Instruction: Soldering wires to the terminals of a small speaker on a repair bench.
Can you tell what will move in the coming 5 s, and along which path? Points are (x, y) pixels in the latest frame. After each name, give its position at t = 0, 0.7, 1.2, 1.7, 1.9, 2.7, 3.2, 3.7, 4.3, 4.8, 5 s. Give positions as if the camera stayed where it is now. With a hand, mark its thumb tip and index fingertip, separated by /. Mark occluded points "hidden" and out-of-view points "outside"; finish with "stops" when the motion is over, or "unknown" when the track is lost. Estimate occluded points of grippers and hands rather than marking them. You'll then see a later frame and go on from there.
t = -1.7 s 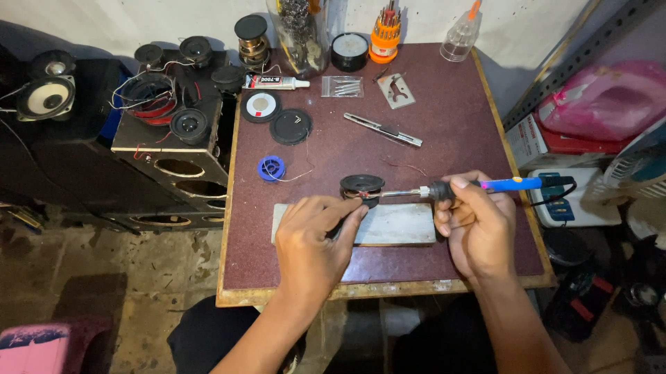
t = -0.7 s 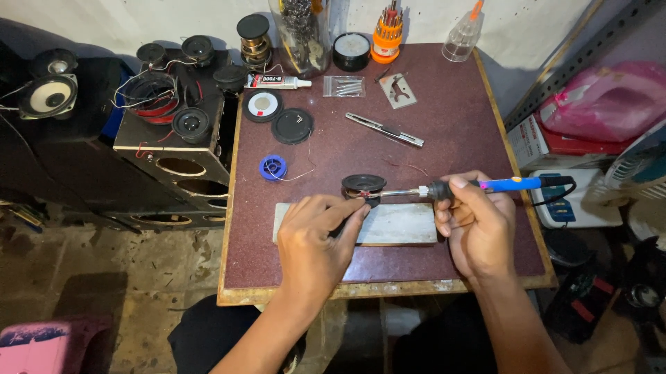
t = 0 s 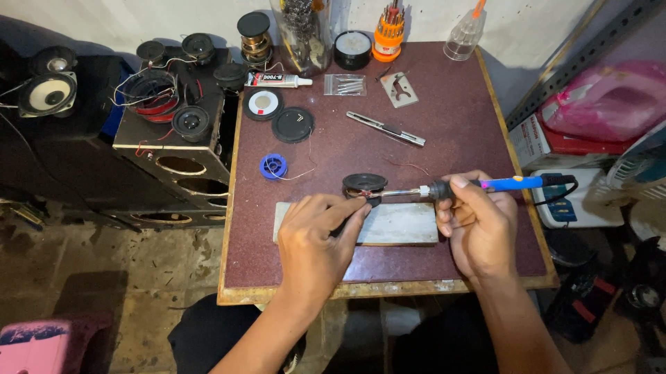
blue-handled soldering iron: (475, 187) (474, 187) (474, 187) (475, 186) (476, 187) (482, 185) (481, 185) (482, 186) (486, 185) (498, 182) (498, 181)
short black wire: hidden hidden hidden hidden hidden hidden hidden (371, 209) (371, 223) (370, 233) (375, 233)
left hand: (362, 208)/(364, 206) (363, 207)/(365, 206) (362, 207)/(366, 206) (362, 208)/(366, 207) (363, 207)/(367, 206) (364, 207)/(366, 205) (364, 210)/(364, 208) (371, 215)/(363, 209) (361, 230)/(352, 231) (366, 241)/(356, 227) (372, 250)/(369, 241)
right hand: (456, 179)/(445, 178) (456, 181)/(445, 179) (457, 180)/(445, 179) (457, 180)/(447, 179) (458, 180)/(447, 179) (474, 176)/(459, 179) (475, 176)/(458, 181) (475, 178)/(466, 186) (482, 179)/(469, 187) (489, 173)/(473, 164) (493, 170)/(475, 163)

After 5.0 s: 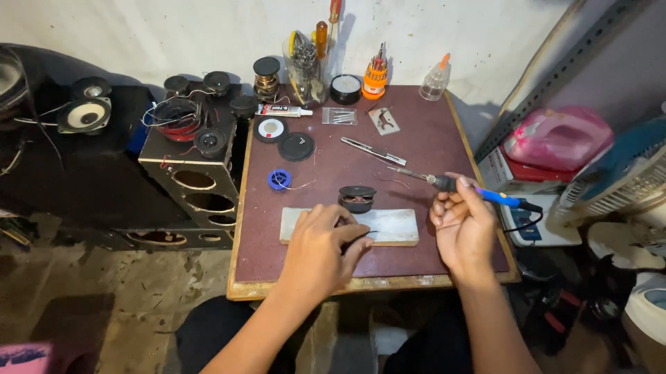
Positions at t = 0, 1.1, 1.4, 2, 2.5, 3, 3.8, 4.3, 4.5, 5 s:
blue-handled soldering iron: (465, 189) (428, 217) (430, 220) (482, 198) (478, 195) (467, 195) (392, 201) (405, 188) (430, 174) (400, 195)
short black wire: (369, 232) (384, 226) (387, 231) (396, 194) (403, 167) (387, 179) stops
silver solder wire: (302, 187) (302, 187) (302, 187) hidden hidden hidden (359, 200) (367, 200) (363, 199) (361, 203)
left hand: (367, 244)/(365, 236) (378, 227)/(378, 226) (377, 227)/(377, 234) (377, 171)/(380, 176) (396, 176)/(404, 163) (323, 172)/(330, 164) (348, 202)/(356, 206) (350, 202)/(357, 213) (343, 200)/(351, 210) (350, 203)/(353, 211)
right hand: (461, 181)/(447, 176) (388, 228)/(406, 196) (395, 221)/(406, 201) (453, 193)/(469, 172) (463, 191)/(467, 168) (436, 197)/(456, 169) (363, 197)/(365, 176) (374, 188)/(379, 167) (397, 174)/(409, 148) (359, 198)/(370, 176)

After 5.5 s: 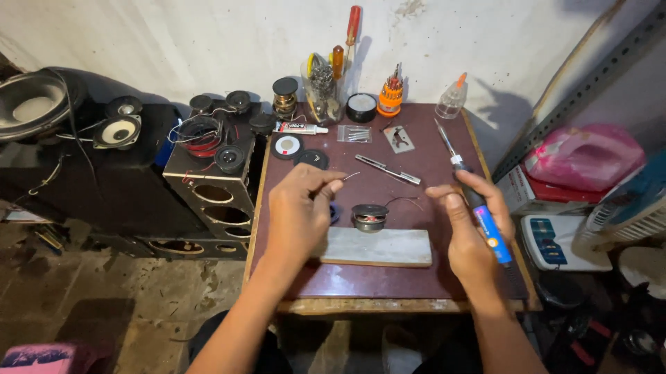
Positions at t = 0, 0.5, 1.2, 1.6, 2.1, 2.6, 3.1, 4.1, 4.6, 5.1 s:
blue-handled soldering iron: (476, 202) (426, 221) (456, 208) (424, 219) (449, 210) (420, 225) (418, 224) (447, 207) (446, 209) (428, 217)
silver solder wire: (349, 177) (386, 214) (358, 208) (381, 221) (371, 216) (376, 220) (379, 226) (381, 212) (386, 214) (381, 219)
left hand: (338, 182)/(345, 180) (376, 215)/(378, 216) (345, 206)/(345, 213) (371, 219)/(369, 225) (356, 213)/(357, 219) (371, 223)/(371, 225) (374, 226)/(370, 229) (354, 212)/(363, 214) (365, 217)/(365, 215) (374, 218)/(377, 215)
right hand: (455, 194)/(460, 174) (385, 219)/(399, 191) (425, 205)/(426, 187) (387, 223)/(394, 198) (417, 210)/(422, 189) (383, 224)/(391, 202) (383, 223)/(385, 203) (404, 209)/(422, 183) (401, 212)/(421, 183) (387, 220)/(404, 197)

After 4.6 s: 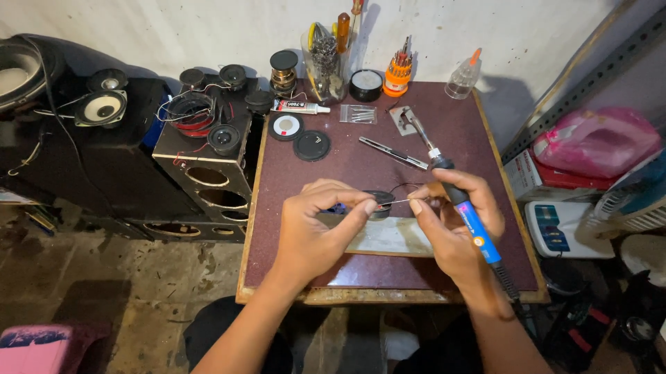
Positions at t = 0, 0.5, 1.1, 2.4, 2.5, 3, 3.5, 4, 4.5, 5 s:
blue-handled soldering iron: (460, 197) (440, 206) (511, 184) (477, 202) (477, 202) (475, 202) (478, 207) stops
silver solder wire: (393, 203) (388, 208) (367, 207) (376, 210) (377, 210) (378, 210) (374, 208) (380, 212) stops
left hand: (371, 205)/(372, 203) (380, 207)/(384, 204) (355, 208)/(355, 210) (367, 216)/(371, 214) (367, 216)/(371, 214) (368, 217)/(371, 215) (364, 215)/(363, 214) (377, 221)/(375, 223) stops
right hand: (409, 199)/(433, 168) (394, 208)/(413, 183) (505, 187)/(502, 156) (468, 189)/(448, 195) (468, 189)/(448, 194) (466, 190)/(448, 193) (462, 202)/(449, 195) (458, 203)/(450, 208) stops

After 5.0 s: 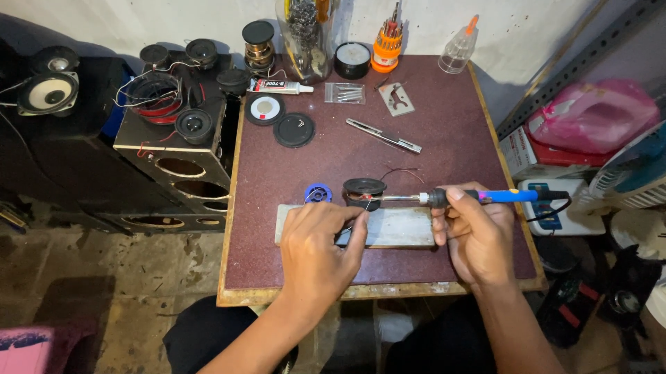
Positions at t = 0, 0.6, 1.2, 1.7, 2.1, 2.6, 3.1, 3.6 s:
right hand: (451, 192)/(440, 193) (450, 190)/(439, 192) (452, 191)/(442, 193) (454, 191)/(443, 196) (453, 191)/(444, 195) (455, 191)/(446, 196) (454, 191)/(444, 197) (457, 191)/(450, 202)

